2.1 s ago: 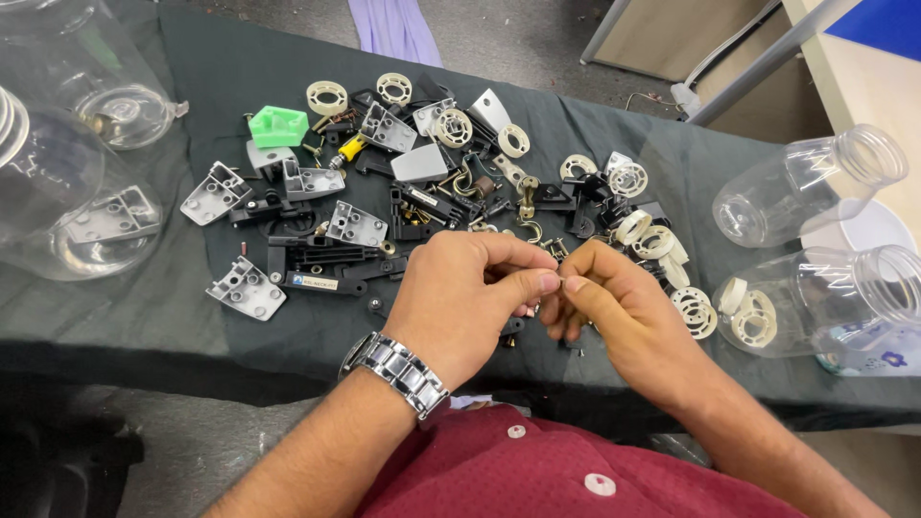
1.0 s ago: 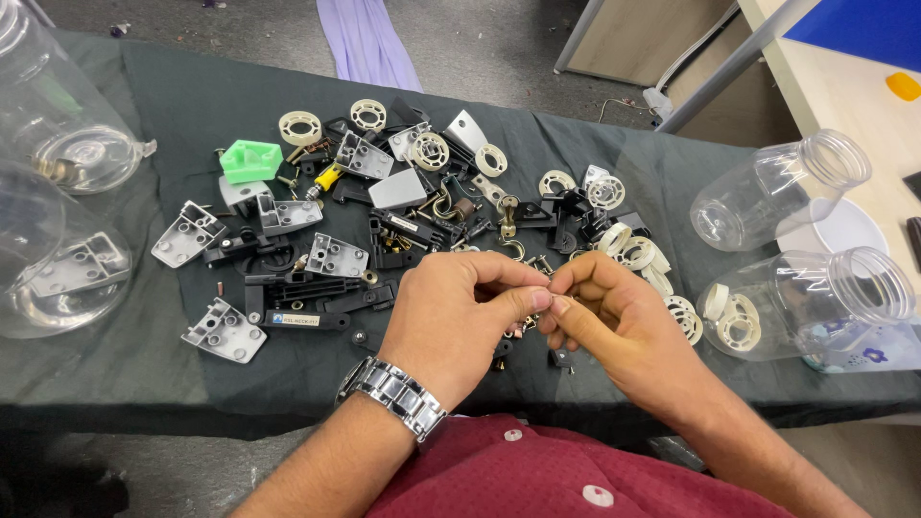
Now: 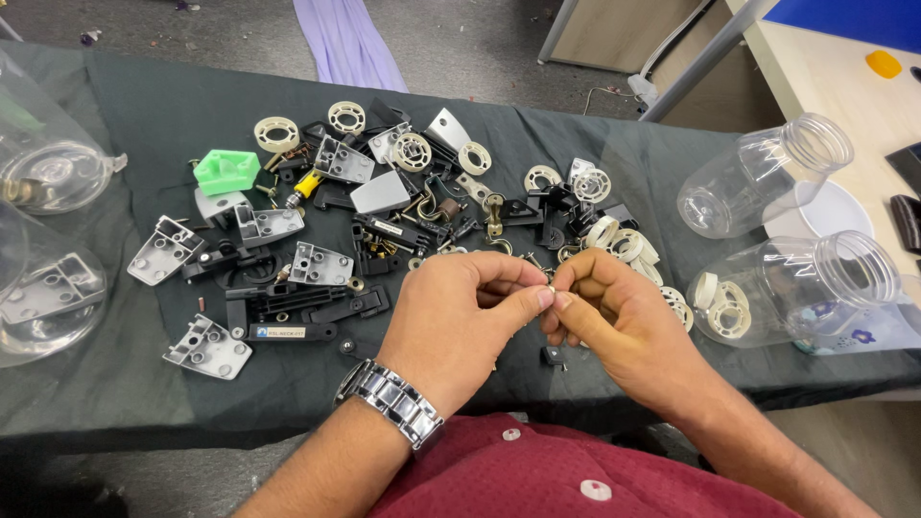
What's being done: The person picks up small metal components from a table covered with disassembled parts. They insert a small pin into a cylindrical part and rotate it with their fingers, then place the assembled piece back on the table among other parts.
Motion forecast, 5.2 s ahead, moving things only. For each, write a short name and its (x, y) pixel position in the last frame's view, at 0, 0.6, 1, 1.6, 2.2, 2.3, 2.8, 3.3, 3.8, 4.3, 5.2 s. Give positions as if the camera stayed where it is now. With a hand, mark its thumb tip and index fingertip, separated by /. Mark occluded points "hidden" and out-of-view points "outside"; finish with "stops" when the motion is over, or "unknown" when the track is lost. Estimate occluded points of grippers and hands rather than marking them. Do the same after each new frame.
small metal screw with nut: (551, 289) (552, 288) (552, 285) (557, 291) (586, 300) (589, 301) (603, 318) (627, 338) (632, 316) (633, 306) (624, 303)
left hand: (545, 293)/(539, 284) (547, 295)/(540, 289) (542, 289)/(538, 280) (554, 296)/(547, 293) (586, 311)/(580, 305) (589, 312)/(585, 305) (607, 328)/(598, 318) (640, 357)/(631, 350) (629, 328)/(626, 325) (639, 319)/(629, 312) (634, 318)/(622, 304)
right hand: (557, 295)/(553, 297) (567, 287)/(551, 315) (570, 283)/(551, 292) (566, 296)/(555, 304) (600, 291)/(575, 326) (599, 287)/(576, 329) (611, 320)/(596, 343) (628, 314)/(612, 362) (632, 331)/(613, 313) (638, 310)/(629, 324) (631, 310)/(620, 307)

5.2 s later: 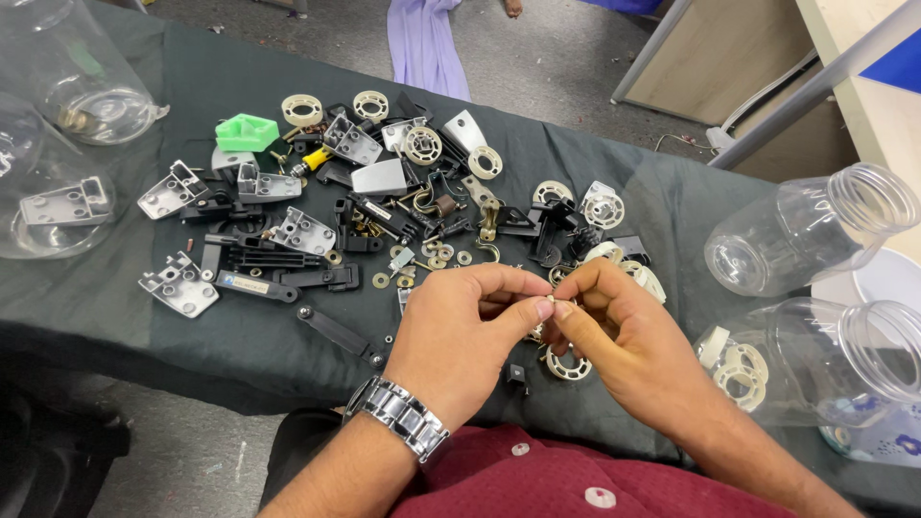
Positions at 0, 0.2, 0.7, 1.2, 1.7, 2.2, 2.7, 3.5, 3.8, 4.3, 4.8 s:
small metal screw with nut: (550, 298) (547, 298) (543, 296) (533, 287) (532, 282) (531, 286) (544, 293) (530, 296) (531, 298) (523, 296) (524, 293)
left hand: (544, 307)/(543, 297) (543, 306)/(543, 294) (538, 306)/(541, 299) (522, 294)/(526, 286) (526, 289)/(527, 278) (525, 291)/(530, 282) (534, 299)/(538, 287) (526, 302)/(531, 292) (528, 307)/(533, 294) (519, 303)/(524, 288) (520, 299)/(524, 288)
right hand: (560, 310)/(553, 307) (557, 306)/(548, 312) (556, 292)/(541, 330) (549, 288)/(536, 288) (540, 292)/(533, 305) (542, 289)/(530, 320) (559, 271)/(545, 323) (545, 295)/(531, 310) (549, 290)/(536, 324) (538, 309)/(534, 304) (546, 286)/(527, 315)

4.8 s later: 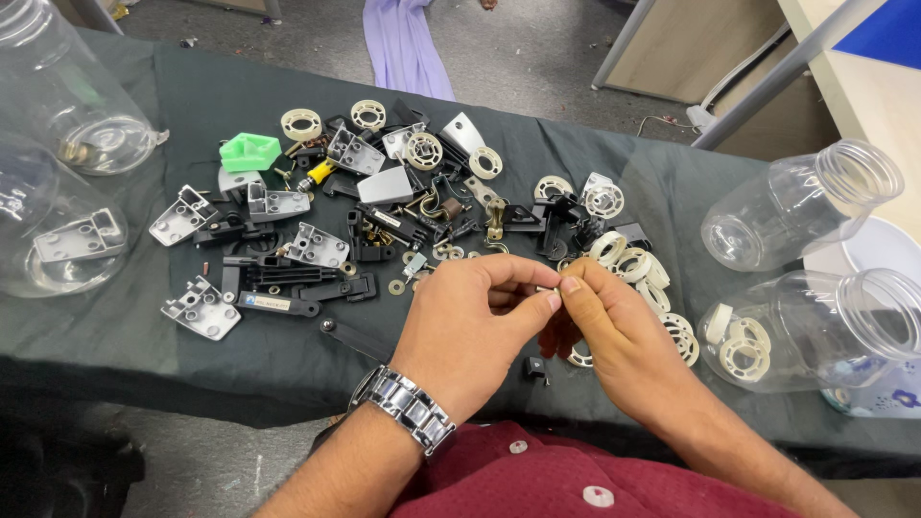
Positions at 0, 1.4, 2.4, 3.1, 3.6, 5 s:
small metal screw with nut: (551, 291) (503, 243) (503, 276) (507, 290) (507, 276) (503, 253)
left hand: (552, 297)/(553, 285) (489, 244)/(501, 241) (490, 279)/(498, 269) (490, 300)/(501, 281) (503, 285)/(507, 269) (497, 258)/(502, 244)
right hand: (571, 281)/(553, 311) (519, 255)/(505, 270) (521, 289)/(516, 285) (539, 281)/(522, 304) (534, 269)/(522, 311) (526, 248)/(517, 273)

